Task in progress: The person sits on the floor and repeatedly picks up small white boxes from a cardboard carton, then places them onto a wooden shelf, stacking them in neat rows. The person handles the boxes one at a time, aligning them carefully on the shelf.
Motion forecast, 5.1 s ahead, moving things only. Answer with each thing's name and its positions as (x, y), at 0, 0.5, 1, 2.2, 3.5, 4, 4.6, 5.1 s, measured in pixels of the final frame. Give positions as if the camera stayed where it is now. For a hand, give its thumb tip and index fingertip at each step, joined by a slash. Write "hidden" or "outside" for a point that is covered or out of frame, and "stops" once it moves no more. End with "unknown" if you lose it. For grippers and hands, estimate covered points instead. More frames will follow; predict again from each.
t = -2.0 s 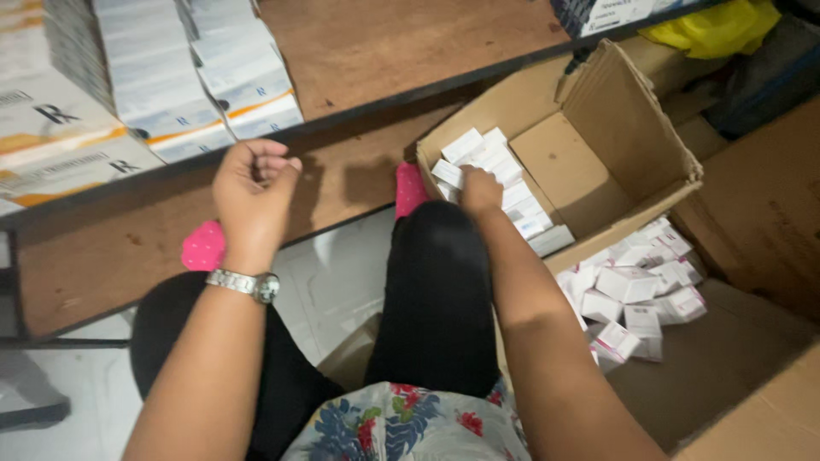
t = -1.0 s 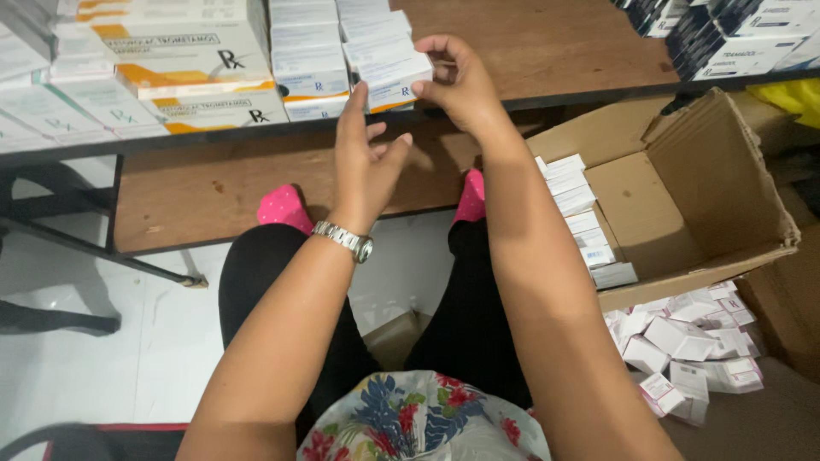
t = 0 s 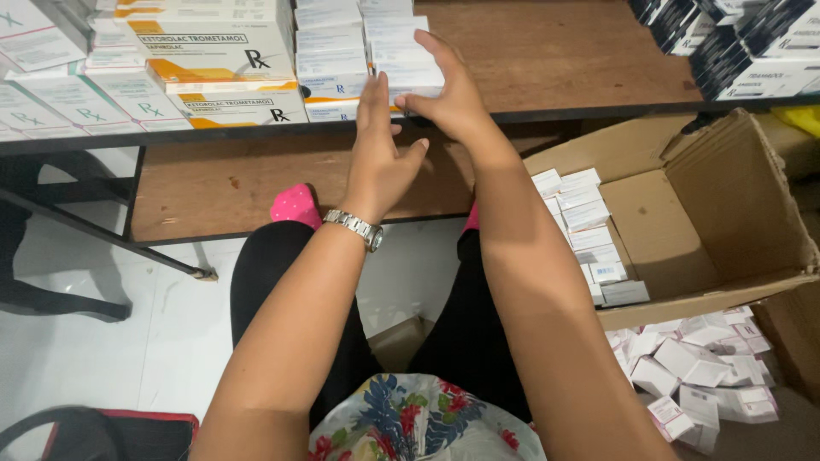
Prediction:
small white box with orange stripe: (409, 77) (400, 72) (410, 74) (423, 47) (412, 54) stops
small white box with orange stripe: hidden hidden hidden hidden hidden (545, 176) (539, 204) (600, 101)
left hand: (424, 140)/(380, 68) (404, 135)/(344, 78) (409, 137)/(346, 83) (361, 44)/(358, 26) (373, 99)/(373, 85) (546, 304)/(541, 310) (543, 306)/(547, 317) (512, 274)/(529, 286)
right hand: (403, 101)/(419, 33) (397, 105)/(427, 23) (396, 102)/(417, 38) (412, 112)/(412, 27) (508, 49)/outside (576, 168)/(586, 151) (528, 216)/(556, 187) (606, 114)/(640, 93)

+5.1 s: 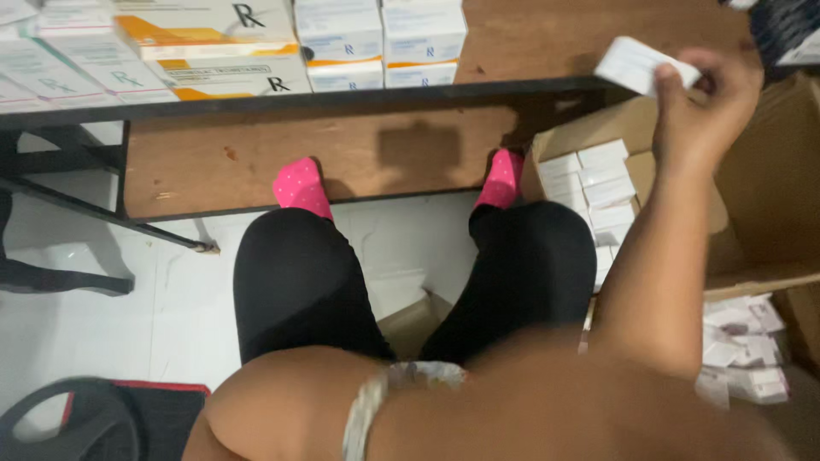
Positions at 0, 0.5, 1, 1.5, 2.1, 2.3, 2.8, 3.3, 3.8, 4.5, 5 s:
small white box with orange stripe: (424, 33) (424, 33) (424, 33) (424, 33) (424, 33) (424, 33) (424, 33) outside outside hidden hidden
small white box with orange stripe: (644, 68) (462, 70) (427, 48) (423, 34) (429, 25) (430, 16) (426, 10) (422, 3) outside (437, 3) outside
left hand: (549, 283)/(567, 296) (396, 74)/(404, 77) (370, 60)/(365, 39) (383, 69)/(366, 42) (378, 74)/(378, 7) (384, 74)/outside (390, 60)/outside (397, 55)/outside (410, 70)/outside (414, 41)/outside (440, 46)/outside
right hand: (649, 83)/(693, 59) (489, 28)/(496, 37) (442, 64)/(451, 15) (441, 34)/(452, 3) (426, 57)/outside (424, 47)/outside (429, 40)/outside (419, 55)/outside (421, 57)/outside (453, 52)/outside (444, 46)/outside

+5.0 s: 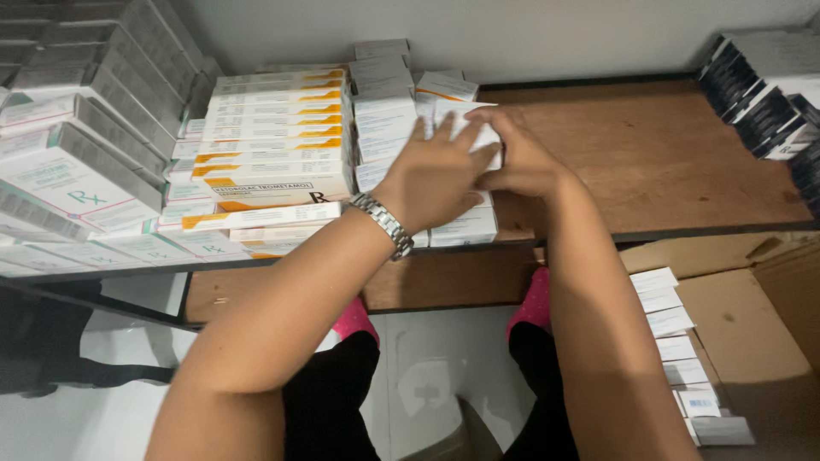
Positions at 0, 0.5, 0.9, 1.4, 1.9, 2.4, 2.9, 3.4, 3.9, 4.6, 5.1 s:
small white box with orange stripe: hidden (463, 138) (445, 137) (462, 138) (462, 138) (462, 138) (462, 138) (462, 138) hidden hidden hidden
small white box with orange stripe: (477, 156) (463, 153) (447, 154) (452, 147) (452, 157) (450, 150) (450, 150) (450, 150) (457, 144) (443, 113) (450, 107)
small white box with orange stripe: (446, 87) (446, 87) (446, 87) (446, 87) (446, 87) (446, 87) (445, 64) (437, 57) (429, 45) stops
left hand: (476, 201)/(494, 148) (357, 271)/(411, 263) (301, 160)/(351, 95) (199, 231)/(209, 179) (409, 247)/(412, 229) (389, 280)/(388, 262) (370, 305)/(388, 265) (394, 240)/(410, 224) (408, 228)/(423, 206) (404, 233)/(429, 201) (407, 219)/(430, 193)
right hand: (480, 188)/(466, 118) (465, 184)/(466, 112) (440, 185)/(442, 89) (333, 229)/(324, 169) (440, 181)/(433, 75) (441, 133)/(457, 60) (453, 53)/(473, 73) (451, 47)/(472, 55) (464, 162)/(438, 74) (445, 143)/(404, 52) (444, 51)/(468, 23)

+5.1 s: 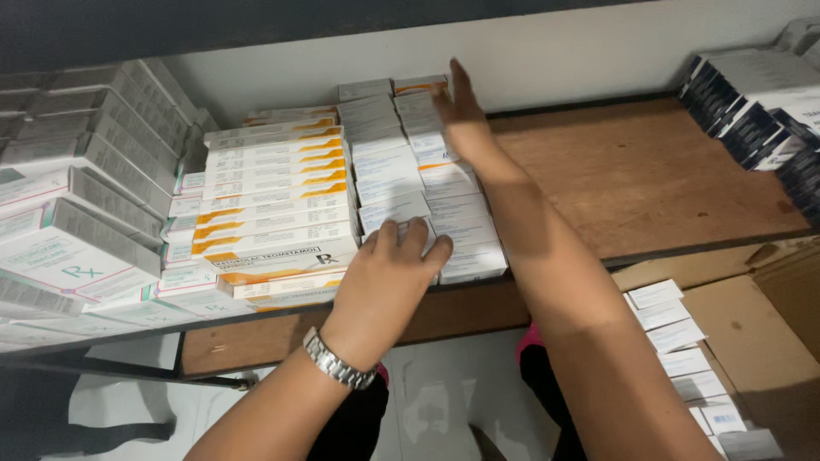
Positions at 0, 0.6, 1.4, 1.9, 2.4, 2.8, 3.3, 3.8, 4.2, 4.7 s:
small white box with orange stripe: hidden hidden hidden (663, 362) (665, 348) (619, 285) (468, 233) stops
small white box with orange stripe: hidden hidden hidden hidden (652, 402) (652, 402) (652, 402) (652, 402) (650, 408) (494, 279)
left hand: (415, 266)/(437, 240) (423, 263)/(436, 235) (528, 336)/(541, 299) (584, 362)/(585, 355) (566, 369)/(568, 355) (565, 373)/(566, 351) (525, 357)/(520, 335) (523, 349)/(518, 327) (528, 346)/(525, 328) (415, 270)/(388, 236)
right hand: (433, 89)/(454, 62) (365, 148)/(359, 122) (707, 223)/(718, 197) (666, 425)/(632, 358) (663, 366)/(684, 344) (625, 294)/(629, 254) (483, 224)/(479, 181) (673, 366)/(670, 326) (660, 435)/(639, 384) (521, 290)/(513, 246)

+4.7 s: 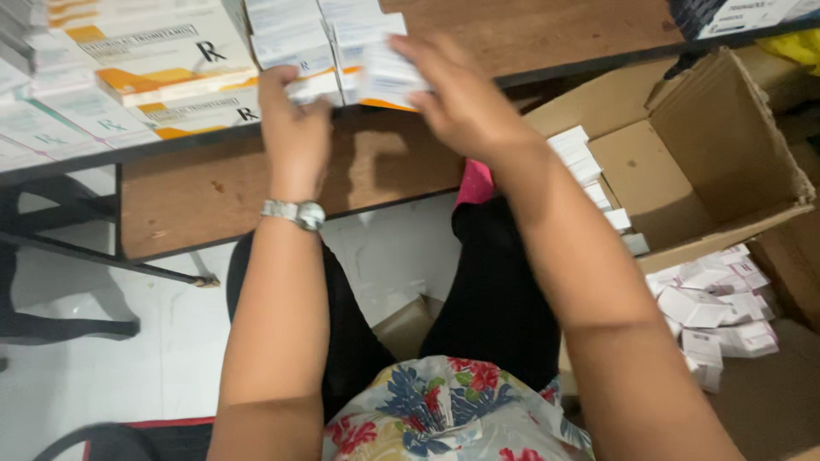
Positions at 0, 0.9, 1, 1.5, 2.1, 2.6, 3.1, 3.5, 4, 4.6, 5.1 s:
small white box with orange stripe: (392, 77) (313, 56) (302, 49) (302, 61) (292, 65) stops
small white box with orange stripe: hidden hidden hidden hidden hidden hidden hidden (538, 219) (533, 145) (323, 59) (378, 59)
small white box with orange stripe: hidden hidden hidden hidden hidden hidden hidden (544, 206) (528, 107) (343, 91) (244, 63)
left hand: (327, 96)/(295, 60) (316, 95)/(273, 45) (314, 93)/(261, 40) (365, 128)/(317, 77) (396, 151)/(341, 84) (396, 131)/(346, 64) (426, 142)/(402, 77) (433, 152)/(417, 87) (482, 192)/(456, 85) (358, 115)/(302, 64) (267, 80)/(208, 62)
right hand: (423, 97)/(408, 41) (327, 72)/(312, 11) (325, 74)/(309, 19) (324, 79)/(319, 5) (391, 47)/(369, 1) (556, 54)/(565, 44) (525, 228)/(551, 201) (525, 209)/(554, 194) (551, 103)/(555, 90) (372, 114)/(355, 55) (390, 71)/(387, 29)

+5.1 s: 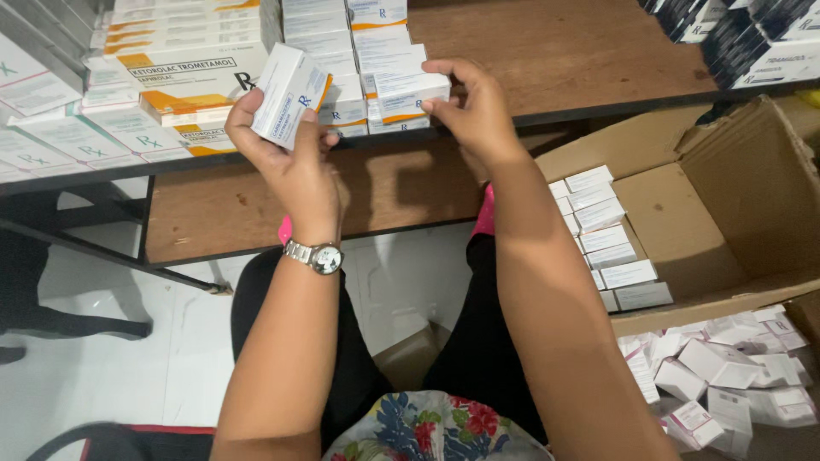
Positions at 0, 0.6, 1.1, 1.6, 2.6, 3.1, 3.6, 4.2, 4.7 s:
small white box with orange stripe: (393, 64) (393, 64) (393, 64) (393, 64) (383, 32) hidden hidden (386, 34) hidden
small white box with orange stripe: (413, 96) (394, 69) (391, 54) (391, 54) (390, 62) (387, 57) (377, 50) (395, 54) (395, 54)
small white box with orange stripe: (291, 97) (313, 103) (401, 86) (399, 84) (398, 90) (393, 76) (384, 74) (398, 72) (398, 72)
left hand: (309, 113)/(258, 96) (319, 128)/(274, 92) (353, 119)/(321, 83) (340, 125)/(320, 110) (352, 137)/(321, 114) (353, 142)/(323, 114) (356, 145)/(327, 115) (361, 146)/(331, 117) (405, 155)/(388, 133)
right hand: (422, 107)/(423, 69) (408, 88)/(412, 42) (408, 94)/(413, 55) (401, 88)/(410, 55) (400, 130)/(373, 38) (390, 105)/(377, 27) (382, 103)/(358, 16) (453, 8)/(438, 19) (543, 64)/(536, 52)

